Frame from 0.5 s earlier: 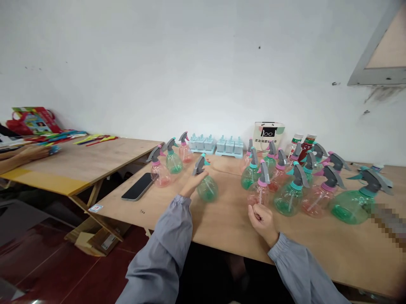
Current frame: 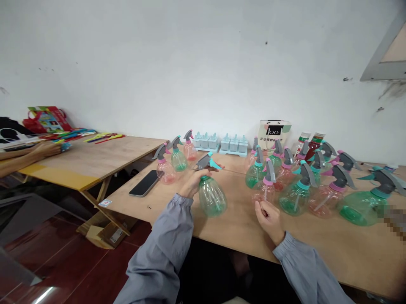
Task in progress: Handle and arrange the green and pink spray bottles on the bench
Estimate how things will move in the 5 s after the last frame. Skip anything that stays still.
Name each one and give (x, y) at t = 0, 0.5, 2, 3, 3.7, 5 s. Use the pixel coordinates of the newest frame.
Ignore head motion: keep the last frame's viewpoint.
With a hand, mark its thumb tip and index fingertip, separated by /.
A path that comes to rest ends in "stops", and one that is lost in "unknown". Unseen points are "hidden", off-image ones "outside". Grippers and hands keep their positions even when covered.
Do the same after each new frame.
green spray bottle with teal collar: (211, 191) (213, 189) (150, 185) stops
pink spray bottle: (265, 189) (265, 189) (265, 189) (265, 189) (240, 199) (219, 199)
green spray bottle with teal collar: (254, 173) (254, 173) (254, 173) (254, 173) (254, 173) (254, 184)
left hand: (210, 174)/(216, 170) (210, 170)/(217, 167) (155, 168)/(152, 169) (120, 183)/(98, 174) (250, 189)/(245, 163) (213, 175)/(216, 173)
right hand: (257, 202)/(267, 219) (257, 202)/(268, 219) (258, 202)/(268, 220) (276, 200)/(281, 200) (254, 198)/(254, 186) (249, 183)/(261, 174)

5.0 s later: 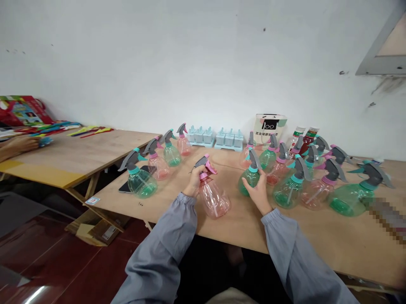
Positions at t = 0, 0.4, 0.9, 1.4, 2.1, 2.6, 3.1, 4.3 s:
pink spray bottle: (213, 194) (212, 193) (210, 191) (199, 177) (194, 172) (199, 144) stops
green spray bottle with teal collar: (249, 178) (250, 178) (248, 179) (248, 179) (248, 179) (245, 181) (241, 182) (216, 183)
left hand: (207, 170)/(211, 168) (207, 168)/(212, 165) (206, 166)/(210, 164) (201, 159)/(206, 155) (201, 177)/(190, 164) (207, 149)/(198, 143) (203, 145)/(195, 141) (215, 166)/(216, 157)
right hand: (244, 178)/(256, 168) (243, 179)/(255, 168) (243, 179)/(255, 169) (242, 179)/(254, 169) (242, 179)/(254, 169) (239, 182)/(250, 171) (234, 183)/(245, 173) (240, 159)/(254, 154)

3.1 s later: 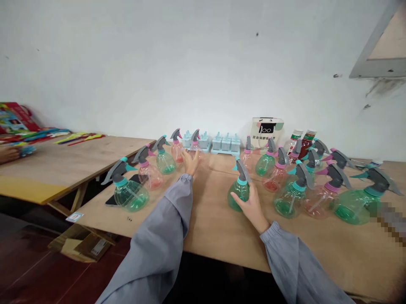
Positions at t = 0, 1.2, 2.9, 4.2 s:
green spray bottle with teal collar: (240, 191) (212, 194) (209, 198) (184, 176)
pink spray bottle: (247, 157) (244, 159) (240, 185) (240, 185)
left hand: (199, 151)/(191, 147) (211, 175)/(213, 164) (204, 176)/(207, 171) (193, 161)/(187, 153)
right hand: (233, 193)/(243, 180) (238, 165)/(252, 159) (233, 193)/(247, 180) (233, 194)/(247, 180)

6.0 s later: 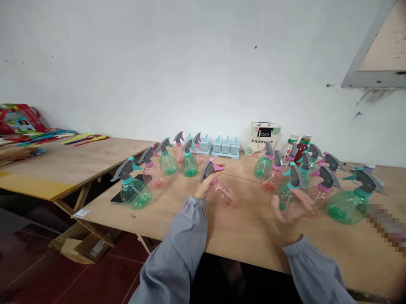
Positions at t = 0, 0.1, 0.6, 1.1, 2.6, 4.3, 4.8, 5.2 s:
pink spray bottle: (222, 189) (222, 191) (221, 199) (220, 201) (193, 184) (177, 176) stops
green spray bottle with teal collar: (285, 193) (285, 193) (253, 189) (250, 184) (250, 185) (229, 193) (223, 198) (221, 198)
left hand: (221, 173)/(222, 166) (220, 174)/(223, 167) (218, 179)/(223, 171) (214, 179)/(217, 174) (193, 160)/(190, 160) (225, 172)/(225, 166) (217, 176)/(223, 167) (216, 169)/(222, 168)

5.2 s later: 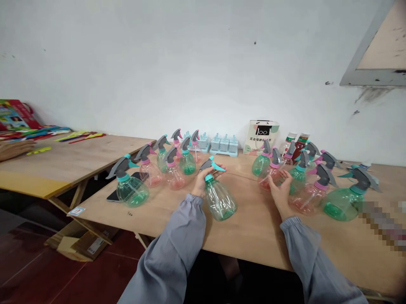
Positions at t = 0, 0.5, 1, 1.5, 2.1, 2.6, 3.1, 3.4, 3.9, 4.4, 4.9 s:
green spray bottle with teal collar: (219, 196) (221, 195) (220, 198) (221, 200) (221, 197) (220, 199) (186, 195) (165, 193) (159, 192) stops
pink spray bottle: (271, 176) (268, 177) (263, 178) (262, 179) (261, 179) (260, 179) (260, 178) (260, 179) (260, 179) (256, 181) (232, 191)
left hand: (214, 167)/(220, 166) (214, 170)/(220, 165) (213, 176)/(220, 169) (216, 177)/(218, 175) stops
right hand: (268, 176)/(282, 170) (261, 178)/(277, 171) (256, 180)/(273, 172) (255, 181)/(273, 171) (255, 182)/(272, 172) (255, 182)/(271, 172) (255, 182)/(270, 172) (254, 181)/(269, 172) (254, 182)/(269, 172) (250, 183)/(264, 173) (226, 197)/(234, 181)

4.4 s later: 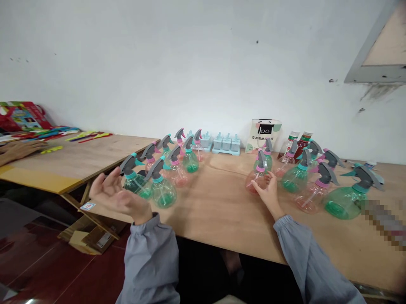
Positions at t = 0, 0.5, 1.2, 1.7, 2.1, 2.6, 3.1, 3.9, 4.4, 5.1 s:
pink spray bottle: (258, 179) (234, 188) (220, 192) (219, 195) (221, 194) (221, 193) (221, 191) (215, 178) (214, 161) (217, 151)
green spray bottle with pink collar: (267, 160) (267, 160) (260, 162) (251, 178) (251, 177) (251, 178) (251, 178) (252, 178) (254, 178) (249, 178)
left hand: (126, 188)/(114, 172) (244, 179)/(235, 161) (218, 168)/(222, 165) (216, 173)/(218, 171) (216, 172)/(217, 170) unknown
right hand: (251, 181)/(265, 171) (227, 194)/(235, 179) (254, 165)/(267, 158) (247, 185)/(257, 170) (247, 184)/(257, 170) (246, 184)/(257, 170) (247, 184)/(257, 170) (246, 185)/(256, 170) (246, 185)/(256, 170) (243, 186)/(253, 171)

